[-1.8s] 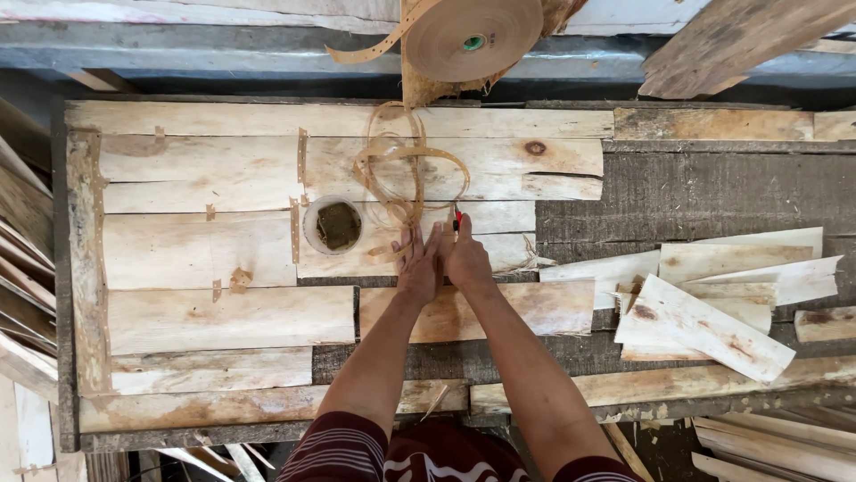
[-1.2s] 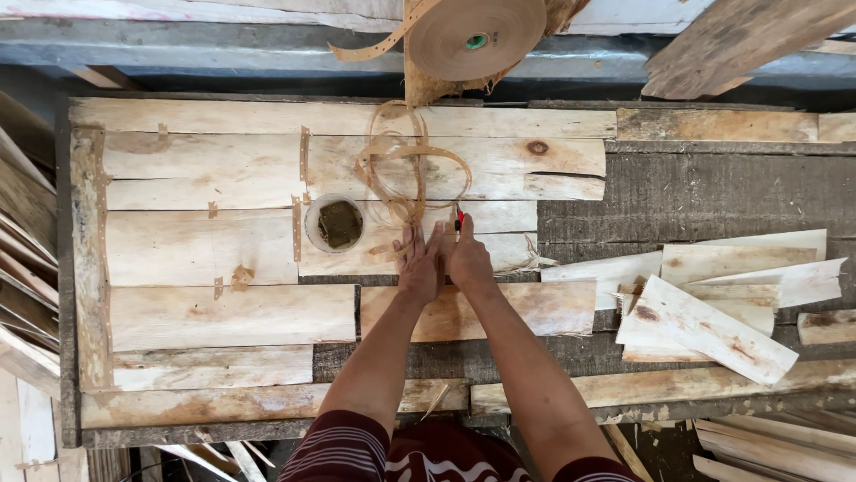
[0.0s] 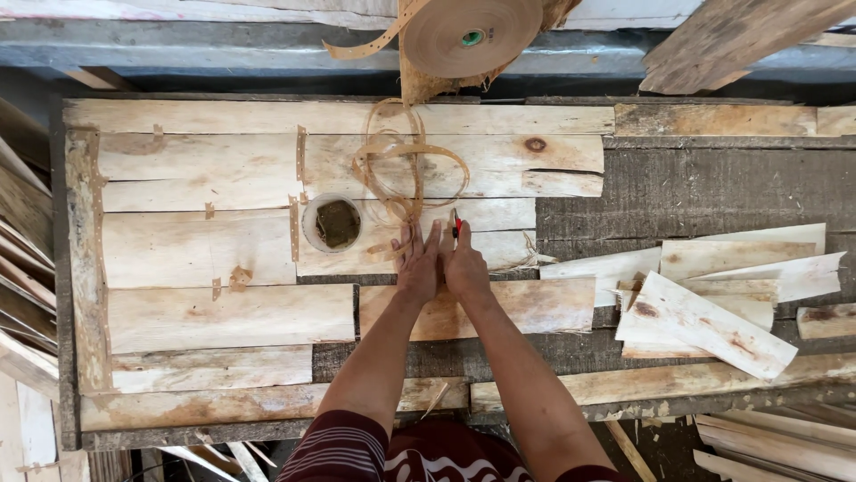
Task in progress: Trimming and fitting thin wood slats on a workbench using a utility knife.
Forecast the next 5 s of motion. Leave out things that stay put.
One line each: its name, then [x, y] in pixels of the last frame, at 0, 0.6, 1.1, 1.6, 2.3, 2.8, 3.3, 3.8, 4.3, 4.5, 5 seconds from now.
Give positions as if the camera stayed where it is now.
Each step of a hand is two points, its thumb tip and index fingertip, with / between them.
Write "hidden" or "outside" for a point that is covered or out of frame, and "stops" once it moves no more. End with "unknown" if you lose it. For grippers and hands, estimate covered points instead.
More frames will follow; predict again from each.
red utility knife: [456, 228] [455, 233] [456, 240] [455, 246] [456, 253] [456, 264] [457, 276] [455, 288] [459, 301] [470, 277] [460, 226]
right hand: [448, 250]/[469, 222] [446, 254]/[466, 227] [453, 263]/[467, 233] [452, 270]/[467, 239] [451, 275]/[468, 246] [453, 290]/[468, 256] [452, 302]/[470, 270] [454, 314]/[472, 281] [456, 323]/[473, 290] [465, 298]/[488, 268] [459, 243]/[471, 213]

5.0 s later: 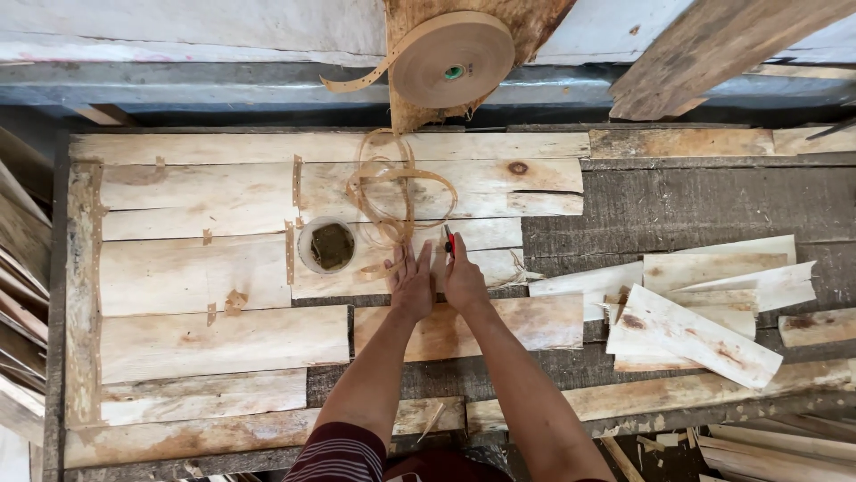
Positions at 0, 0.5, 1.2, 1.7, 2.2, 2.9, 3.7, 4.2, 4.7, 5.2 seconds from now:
red utility knife: [451, 244] [449, 240] [445, 242] [445, 250] [449, 259] [449, 271] [447, 288] [451, 298] [452, 304] [451, 311]
right hand: [450, 260]/[461, 231] [447, 253]/[458, 227] [444, 258]/[456, 229] [444, 268]/[457, 240] [446, 280]/[459, 250] [443, 292]/[460, 261] [450, 310]/[462, 278] [452, 321]/[465, 288] [450, 330]/[465, 296] [453, 332]/[464, 301]

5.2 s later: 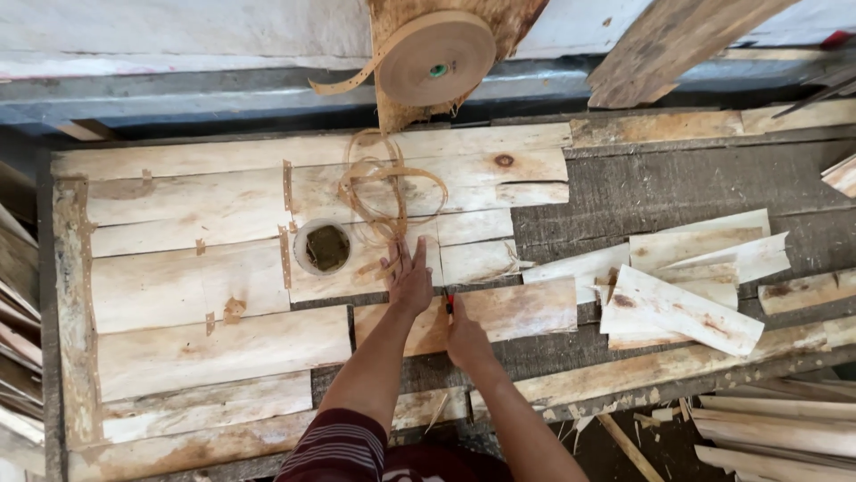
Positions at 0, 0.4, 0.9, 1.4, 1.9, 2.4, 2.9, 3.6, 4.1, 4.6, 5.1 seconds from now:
red utility knife: [449, 305] [453, 258] [442, 240] [439, 239] [443, 249] [444, 237] [442, 236] [447, 267] [448, 288] [449, 292] [451, 301]
left hand: [429, 269]/[421, 237] [428, 273]/[420, 239] [427, 277]/[420, 241] [426, 277]/[420, 240] [426, 276]/[419, 240] [426, 276]/[421, 240] [429, 275]/[422, 237] [430, 274]/[421, 239] [429, 269]/[420, 236] [440, 285]/[422, 236] [439, 287]/[421, 237]
right hand: [452, 326]/[461, 295] [452, 276]/[462, 244] [441, 252]/[452, 224] [438, 253]/[450, 226] [441, 264]/[453, 237] [444, 252]/[454, 223] [441, 249]/[452, 221] [447, 286]/[456, 256] [450, 310]/[459, 277] [453, 314]/[462, 281] [455, 326]/[465, 294]

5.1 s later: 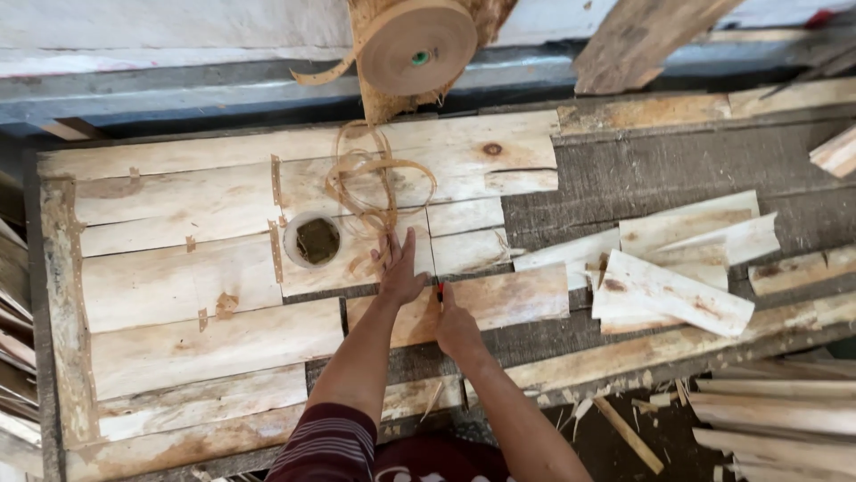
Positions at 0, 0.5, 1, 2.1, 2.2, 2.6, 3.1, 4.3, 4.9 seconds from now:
red utility knife: [440, 292] [453, 313] [508, 262] [536, 228] [533, 232] [518, 244] stops
pale wood piece with frayed end: [471, 250] [471, 250] [471, 253] [514, 257] [520, 252] stops
small pale rectangular wood slat: [465, 217] [465, 217] [465, 217] [465, 217] [465, 217] [465, 217] [459, 221] [462, 223] [475, 256]
left hand: [427, 278]/[408, 229] [428, 279]/[410, 232] [430, 277]/[414, 237] [435, 270]/[428, 250] [435, 270]/[428, 252] [439, 277]/[438, 266] [439, 282]/[438, 271] [438, 282]/[439, 271] [431, 264]/[435, 264]
right hand: [443, 317]/[452, 285] [456, 324]/[460, 316] [493, 269]/[504, 271] [532, 233]/[548, 223] [537, 236]/[550, 225] [480, 229]/[506, 204] [466, 232]/[491, 202] [479, 236]/[484, 206] [502, 232]/[490, 231]

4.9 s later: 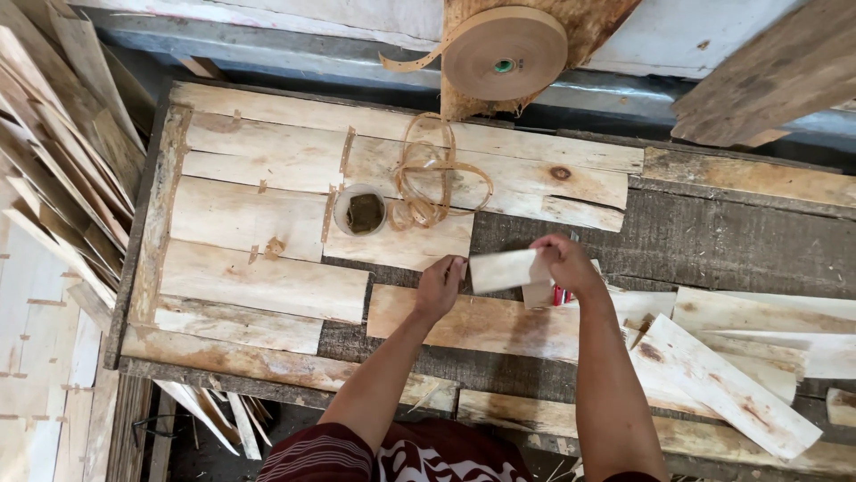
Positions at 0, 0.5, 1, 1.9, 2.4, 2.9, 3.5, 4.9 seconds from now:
small pale rectangular wood slat: [510, 269] [458, 288] [427, 288] [426, 285] [396, 272] [401, 268] [370, 266] [358, 266]
left hand: [459, 261]/[464, 263] [456, 306]/[458, 297] [429, 301]/[431, 307] [385, 295]/[390, 295] [321, 295]/[318, 271] [320, 300]/[317, 272] [318, 299]/[306, 264] [322, 298]/[313, 267]
right hand: [543, 253]/[531, 249] [516, 268]/[511, 265] [477, 317]/[484, 316] [461, 301]/[462, 299] [424, 290]/[426, 289] [428, 284]/[431, 283] [399, 278]/[402, 277] [387, 277]/[391, 273]

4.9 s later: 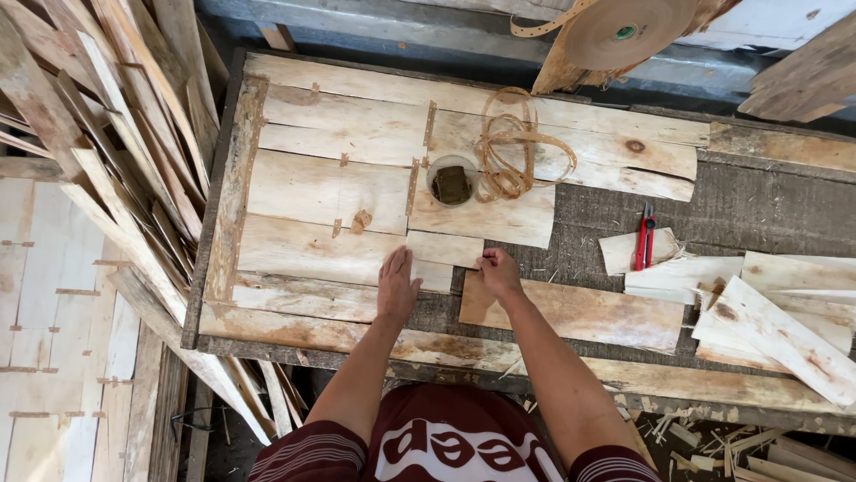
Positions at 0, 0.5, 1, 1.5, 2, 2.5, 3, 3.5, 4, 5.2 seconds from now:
small pale rectangular wood slat: [445, 249] [444, 249] [446, 248] [445, 248] [444, 247] [445, 248] [446, 249] [444, 248] [445, 248] [468, 259]
left hand: [419, 281]/[409, 250] [419, 281]/[409, 250] [420, 280]/[410, 249] [420, 279]/[408, 246] [419, 280]/[410, 247] [416, 278]/[409, 248] [415, 281]/[412, 251] [417, 280]/[410, 250] [417, 279]/[411, 250] [527, 294]/[521, 284]
right hand: [479, 258]/[480, 255] [488, 259]/[482, 252] [476, 260]/[480, 256] [476, 259]/[482, 252] [478, 258]/[485, 251] [477, 257]/[482, 255] [479, 258]/[481, 256] [480, 258]/[481, 254] [482, 269]/[488, 258] [621, 269]/[631, 264]

